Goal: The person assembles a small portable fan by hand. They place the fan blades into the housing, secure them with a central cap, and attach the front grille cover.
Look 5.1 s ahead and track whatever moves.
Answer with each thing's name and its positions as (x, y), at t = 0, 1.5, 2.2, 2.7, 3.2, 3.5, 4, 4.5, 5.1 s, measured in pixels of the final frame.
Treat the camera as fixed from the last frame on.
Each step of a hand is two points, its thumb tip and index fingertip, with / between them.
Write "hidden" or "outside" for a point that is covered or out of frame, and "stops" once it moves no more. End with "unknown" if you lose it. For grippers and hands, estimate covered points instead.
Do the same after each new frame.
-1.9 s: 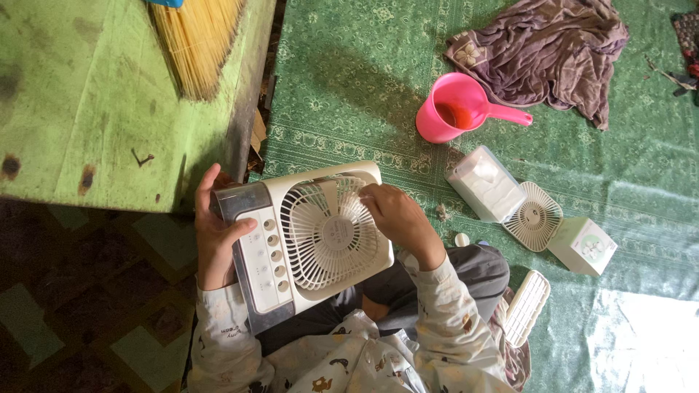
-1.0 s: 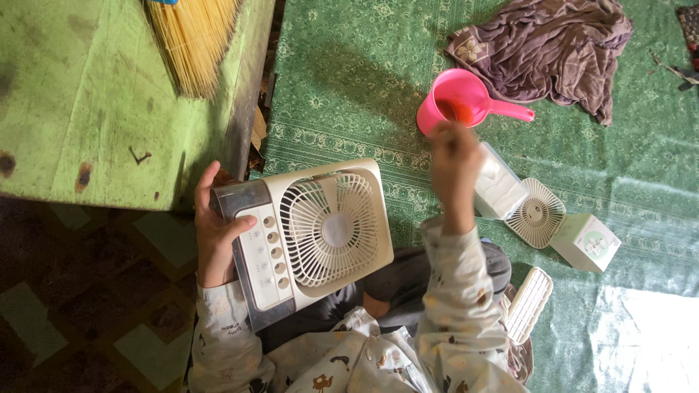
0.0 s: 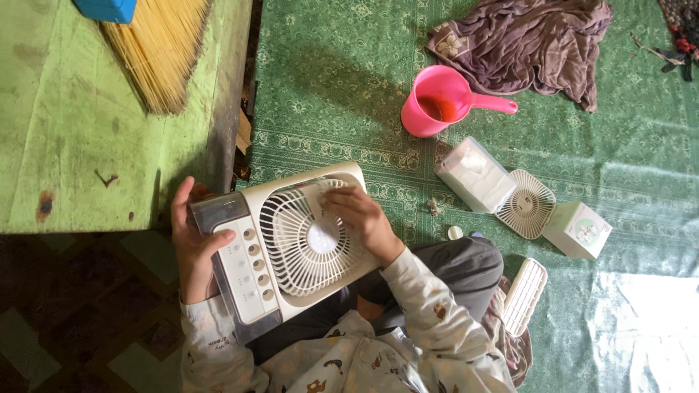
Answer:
white portable fan housing: (289, 246) (288, 254) (289, 254) (288, 252) (299, 261) (292, 277) (315, 265) (312, 277) (322, 274)
small crumpled white wipe: (318, 198) (275, 212) (284, 232) (336, 241) (318, 279) (384, 253) (333, 266) (323, 278) (310, 295)
left hand: (232, 233)/(189, 179) (238, 238)/(196, 182) (240, 237)/(201, 180) (238, 236)/(198, 180) (257, 252)/(187, 189) (237, 288)/(141, 221) (298, 241)/(216, 154) (294, 259)/(186, 168) (305, 247)/(215, 147)
right hand: (332, 214)/(323, 203) (300, 230)/(274, 218) (289, 244)/(282, 243) (355, 256)/(339, 250) (329, 292)/(313, 290) (392, 277)/(376, 260) (347, 294)/(327, 277) (407, 270)/(382, 253) (319, 280)/(324, 282)

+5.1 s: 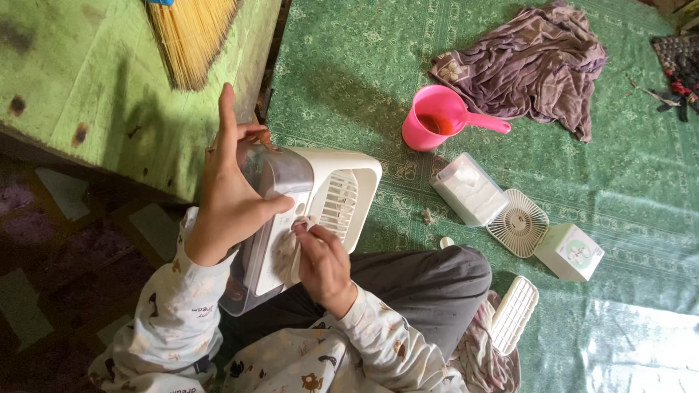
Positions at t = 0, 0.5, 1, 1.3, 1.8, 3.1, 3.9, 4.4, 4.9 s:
white portable fan housing: (304, 218) (299, 212) (298, 204) (304, 203) (310, 200) (359, 189) (378, 181) (384, 179) (387, 171)
small crumpled white wipe: (293, 242) (309, 237) (310, 230) (297, 222) (320, 226) (404, 233) (397, 216) (406, 211) (398, 217)
left hand: (292, 198)/(225, 92) (296, 186)/(228, 81) (297, 189)/(234, 98) (297, 189)/(237, 100) (298, 188)/(233, 98) (367, 167)/(364, 79) (415, 181)/(446, 129) (410, 184)/(445, 134) (394, 182)/(409, 119)
right hand: (303, 234)/(305, 228) (322, 234)/(343, 219) (318, 226)/(323, 209) (313, 215)/(321, 206) (320, 221)/(328, 210) (407, 236)/(414, 229) (384, 204)/(392, 211) (385, 199)/(406, 206) (387, 193)/(403, 193)

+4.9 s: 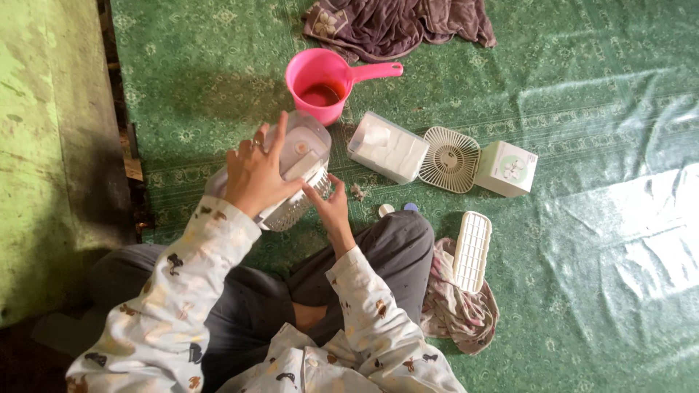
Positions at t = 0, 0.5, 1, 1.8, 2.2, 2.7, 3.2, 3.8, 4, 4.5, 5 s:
white portable fan housing: (284, 177) (279, 180) (278, 181) (265, 176) (272, 177) (252, 219) (257, 223) (262, 229) (260, 223) stops
small crumpled white wipe: (335, 201) (332, 206) hidden hidden (299, 192) (290, 224) (297, 228) (293, 221) (294, 224) (302, 236) (308, 238)
white three-blade propeller: hidden hidden (281, 195) (281, 195) (281, 196) (274, 226) (282, 231) (285, 242) (290, 245) (299, 250) (303, 249)
left hand: (300, 182)/(281, 111) (299, 181)/(276, 104) (287, 178)/(267, 96) (275, 169)/(254, 98) (278, 161)/(256, 92) (231, 195)/(209, 157) (227, 202)/(218, 174) (226, 196)/(222, 197) (276, 255)/(276, 257) (293, 262)/(291, 259) (294, 262)/(291, 259)
right hand: (306, 189)/(328, 177) (318, 210)/(330, 201) (302, 207)/(317, 202) (298, 187)/(290, 177) (291, 208)/(294, 191) (290, 246)/(285, 226) (297, 242)/(294, 230) (293, 229)/(294, 226) (299, 237)/(297, 228) (302, 248)/(302, 235) (309, 248)/(313, 231)

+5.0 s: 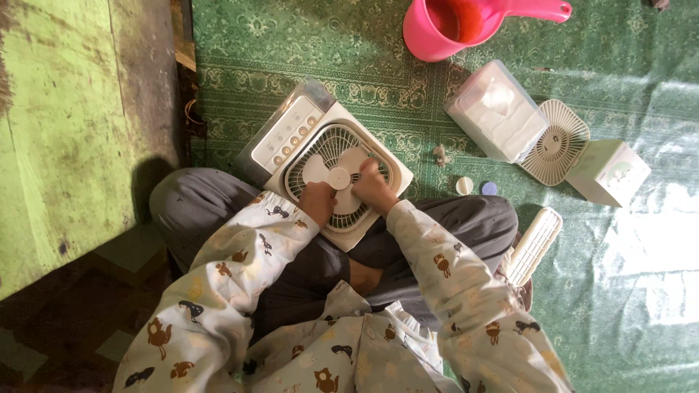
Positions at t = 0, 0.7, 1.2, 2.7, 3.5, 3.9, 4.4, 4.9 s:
small crumpled white wipe: (356, 177) (359, 175) (361, 174) (341, 182) (343, 184) (342, 168) (357, 161) (344, 160)
left hand: (336, 202)/(333, 197) (337, 204)/(334, 196) (339, 205)/(331, 202) (336, 206)/(335, 208) (342, 205)/(337, 203) (344, 198)/(334, 194) (358, 193)/(346, 166) (347, 192)/(346, 171)
right hand: (356, 190)/(363, 170) (346, 196)/(356, 175) (360, 184)/(367, 168) (352, 195)/(349, 189) (354, 204)/(351, 199) (351, 169)/(339, 165) (363, 157)/(355, 148) (355, 167)/(349, 163)

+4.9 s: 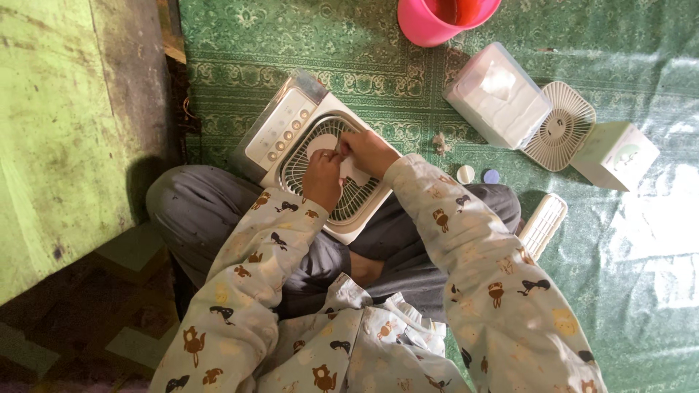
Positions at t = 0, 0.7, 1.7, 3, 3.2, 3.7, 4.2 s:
small crumpled white wipe: (340, 147) (344, 157) hidden (359, 159) (366, 169) (370, 156) (374, 163)
left hand: (343, 181)/(342, 159) (346, 185)/(344, 164) (341, 176)/(350, 164) (346, 171)/(342, 158) (340, 159)/(343, 153) (348, 178)/(343, 161) (347, 175)/(342, 160)
right hand: (351, 154)/(345, 150) (349, 172)/(349, 155) (345, 179)/(349, 157) (369, 177)/(361, 164) (367, 181)/(365, 176) (377, 157)/(376, 156) (377, 165)/(381, 161)

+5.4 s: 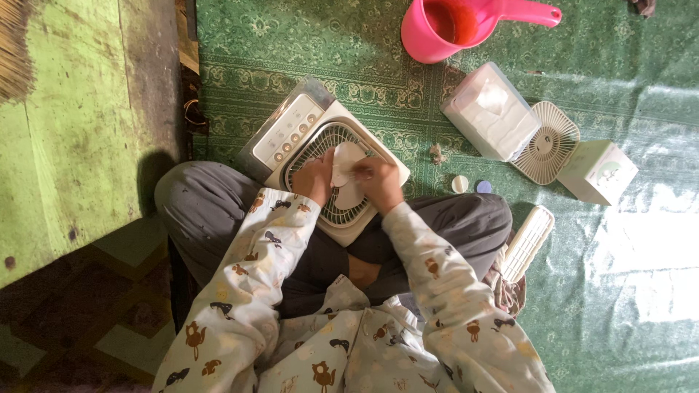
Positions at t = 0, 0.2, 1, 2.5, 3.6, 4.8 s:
small crumpled white wipe: (352, 170) (339, 198) (351, 171) hidden (347, 162) hidden
left hand: (328, 177)/(329, 150) (330, 159)/(321, 176) (327, 159)/(325, 169) (331, 190)/(331, 141) (334, 182)/(328, 156) (334, 198)/(331, 161)
right hand: (357, 173)/(354, 168) (344, 196)/(342, 193) (354, 184)/(351, 182) (352, 197)/(351, 175) (354, 164)/(350, 162) (351, 160)/(351, 162)

